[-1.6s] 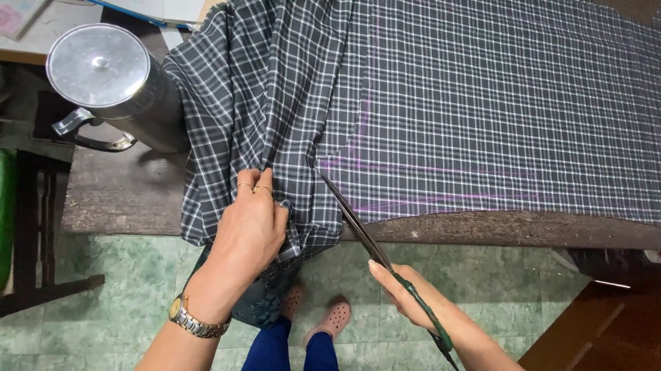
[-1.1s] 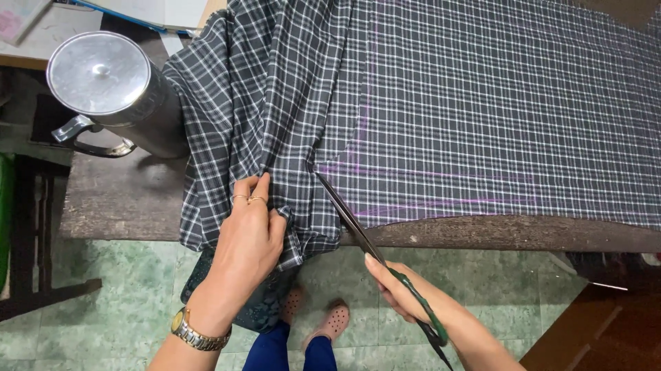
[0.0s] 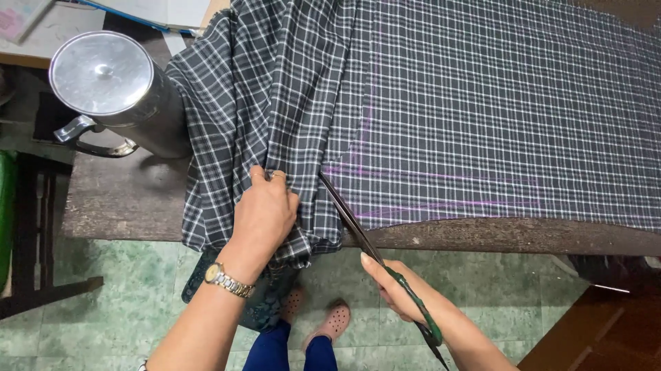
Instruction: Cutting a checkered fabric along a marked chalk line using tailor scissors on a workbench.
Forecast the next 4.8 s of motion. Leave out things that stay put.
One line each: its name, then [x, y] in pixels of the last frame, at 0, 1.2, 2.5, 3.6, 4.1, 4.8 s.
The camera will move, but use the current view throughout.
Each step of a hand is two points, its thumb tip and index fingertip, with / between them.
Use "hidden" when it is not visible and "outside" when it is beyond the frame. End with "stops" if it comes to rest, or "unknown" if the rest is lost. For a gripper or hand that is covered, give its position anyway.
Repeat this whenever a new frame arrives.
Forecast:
green-handled tailor scissors: [378, 260] [373, 253] hidden [322, 166] [314, 175] [299, 172]
black and white checkered fabric: [364, 117] [365, 116] [392, 85] [395, 98] [374, 89] [372, 78]
lidded steel mug: [121, 96] [121, 96] [121, 96] [121, 96] [121, 96] [138, 94]
left hand: [292, 192]/[279, 186] [294, 186]/[291, 203] [301, 185]/[292, 197] [282, 174]/[277, 170] [272, 164]/[262, 167] [78, 127]/[74, 101]

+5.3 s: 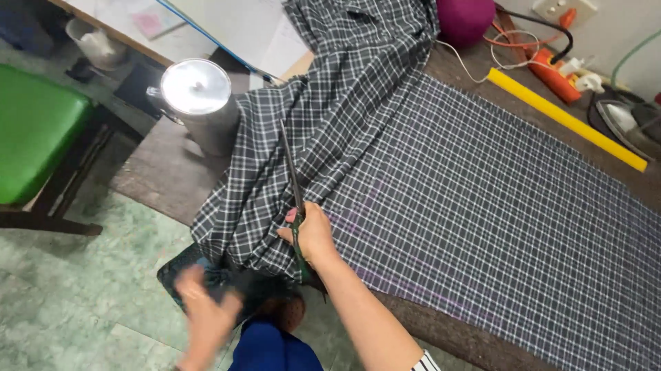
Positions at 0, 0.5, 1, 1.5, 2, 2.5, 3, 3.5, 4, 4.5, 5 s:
green-handled tailor scissors: [301, 209] [301, 216] [319, 211] [381, 233] [331, 259] [283, 293] [241, 301] [226, 268] [226, 260] [221, 244] [236, 237]
black and white checkered fabric: [384, 165] [380, 170] [384, 164] [373, 169] [359, 163] [370, 165] [361, 158] [365, 135] [364, 128] [366, 124] [377, 135]
left hand: [233, 292]/[200, 268] [235, 258]/[243, 254] [213, 297]/[213, 275] [188, 227]/[201, 200] [220, 226]/[253, 216] [253, 219]/[275, 209] [250, 215]/[265, 206] [246, 208]/[256, 200] [241, 204]/[275, 200] [271, 177]/[271, 196] [280, 172]/[290, 192]
right hand: [278, 228]/[291, 221] [279, 237]/[289, 223] [296, 223]/[307, 224] [360, 225]/[364, 243] [314, 247]/[305, 257] [273, 275]/[261, 288] [248, 288]/[218, 303] [241, 254]/[204, 260] [237, 237]/[244, 256] [242, 230]/[217, 239] [245, 220]/[233, 234]

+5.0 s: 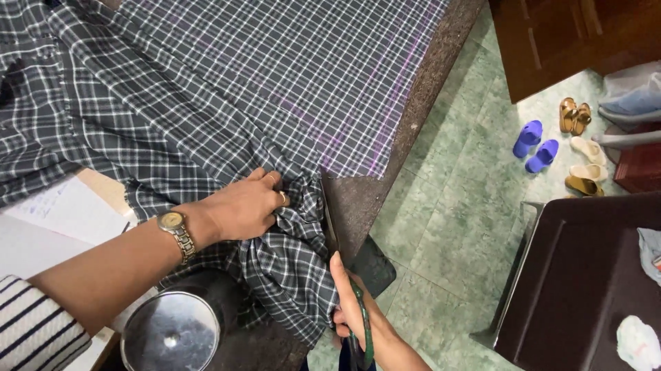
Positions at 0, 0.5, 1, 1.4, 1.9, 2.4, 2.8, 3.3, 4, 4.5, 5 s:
green-handled tailor scissors: [342, 263] [338, 264] [332, 265] [338, 269] [335, 263] [333, 265] [334, 264] [330, 260] [331, 259] [326, 259] [331, 254]
left hand: [266, 215]/[287, 204] [271, 212]/[292, 199] [267, 207]/[286, 198] [268, 212]/[296, 188] [265, 207]/[297, 181] [265, 207]/[298, 184] stops
right hand: [331, 254]/[332, 266] [318, 253]/[324, 274] [319, 254]/[328, 285] [324, 264]/[336, 298] [327, 264]/[316, 279] [323, 267]/[316, 277] [323, 259]/[330, 270] [316, 256]/[327, 267] [315, 255]/[327, 270] [309, 252]/[316, 289] [323, 256]/[327, 288]

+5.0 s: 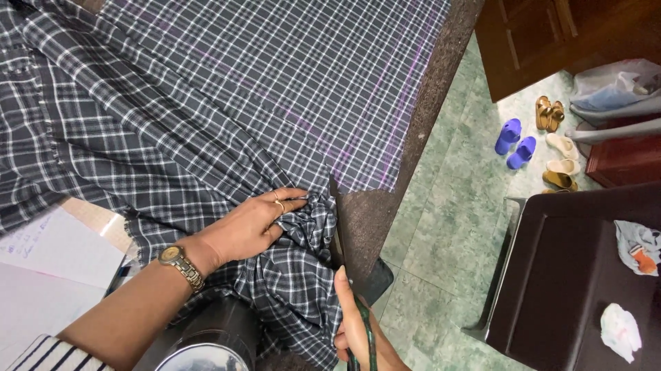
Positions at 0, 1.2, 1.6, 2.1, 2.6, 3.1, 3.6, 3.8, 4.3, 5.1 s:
green-handled tailor scissors: [344, 270] [344, 263] [350, 248] [354, 247] [358, 243] [366, 230] [372, 220] [374, 208] [381, 205] [372, 186]
right hand: [338, 274]/[342, 305] [323, 262]/[327, 272] [339, 247]/[340, 256] [337, 244]/[340, 252] [346, 240]/[347, 247] [357, 225]/[380, 260] [365, 218]/[382, 252] [367, 207]/[386, 237] [374, 204]/[400, 233] [367, 187]/[389, 212]

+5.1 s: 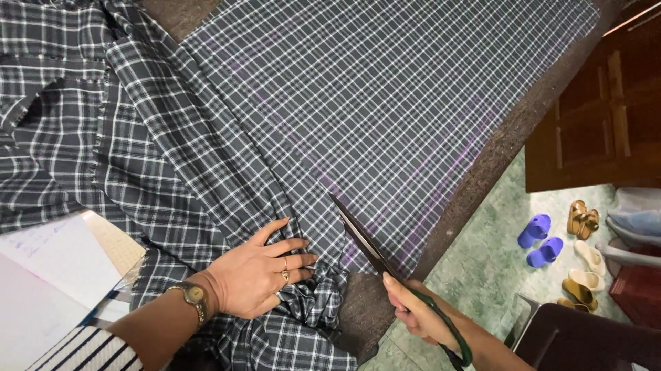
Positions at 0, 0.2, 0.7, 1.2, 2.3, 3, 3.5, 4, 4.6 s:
green-handled tailor scissors: [390, 274] [399, 275] [389, 251] [379, 240] [356, 215] [347, 200] [346, 199] [328, 184] [308, 156]
left hand: [282, 298]/[308, 275] [282, 299]/[309, 276] [285, 297]/[309, 275] [287, 298]/[309, 277] [290, 299]/[311, 278] [293, 300]/[313, 277] [293, 303]/[312, 280] [295, 307]/[315, 280] [302, 291]/[310, 279]
right hand: [385, 273]/[401, 308] [394, 276]/[417, 305] [378, 249]/[384, 273] [381, 247]/[394, 264] [349, 215]/[372, 243] [339, 203]/[356, 220] [340, 200]/[357, 230] [315, 181]/[346, 205] [294, 156]/[320, 187]

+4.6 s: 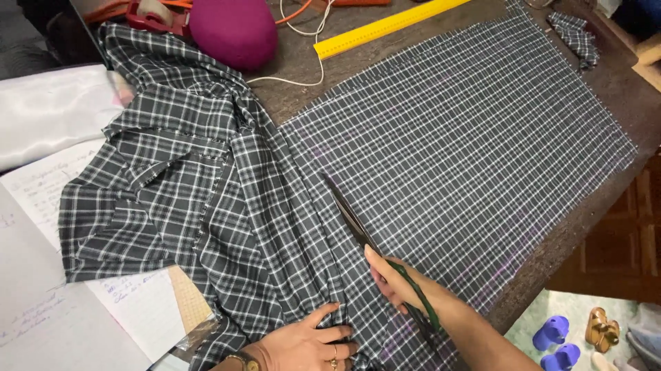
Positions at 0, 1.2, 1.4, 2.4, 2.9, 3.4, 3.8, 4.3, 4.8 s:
green-handled tailor scissors: [374, 250] [364, 236] [360, 227] [358, 217] [352, 203] [353, 200] [345, 191] [342, 186] [360, 221]
left hand: outside/[347, 365] [343, 369]/[366, 354] [342, 365]/[367, 352] [345, 357]/[361, 347] [345, 359]/[366, 345] [342, 344]/[359, 326] [342, 340]/[361, 328] [343, 350]/[364, 337] outside/[341, 370]
right hand: [363, 249]/[379, 282] [351, 233]/[372, 266] [347, 222]/[366, 258] [345, 213]/[370, 243] [339, 201]/[360, 232] [339, 196]/[359, 228] [333, 183]/[351, 216] [325, 180]/[348, 212] [343, 220]/[378, 252]

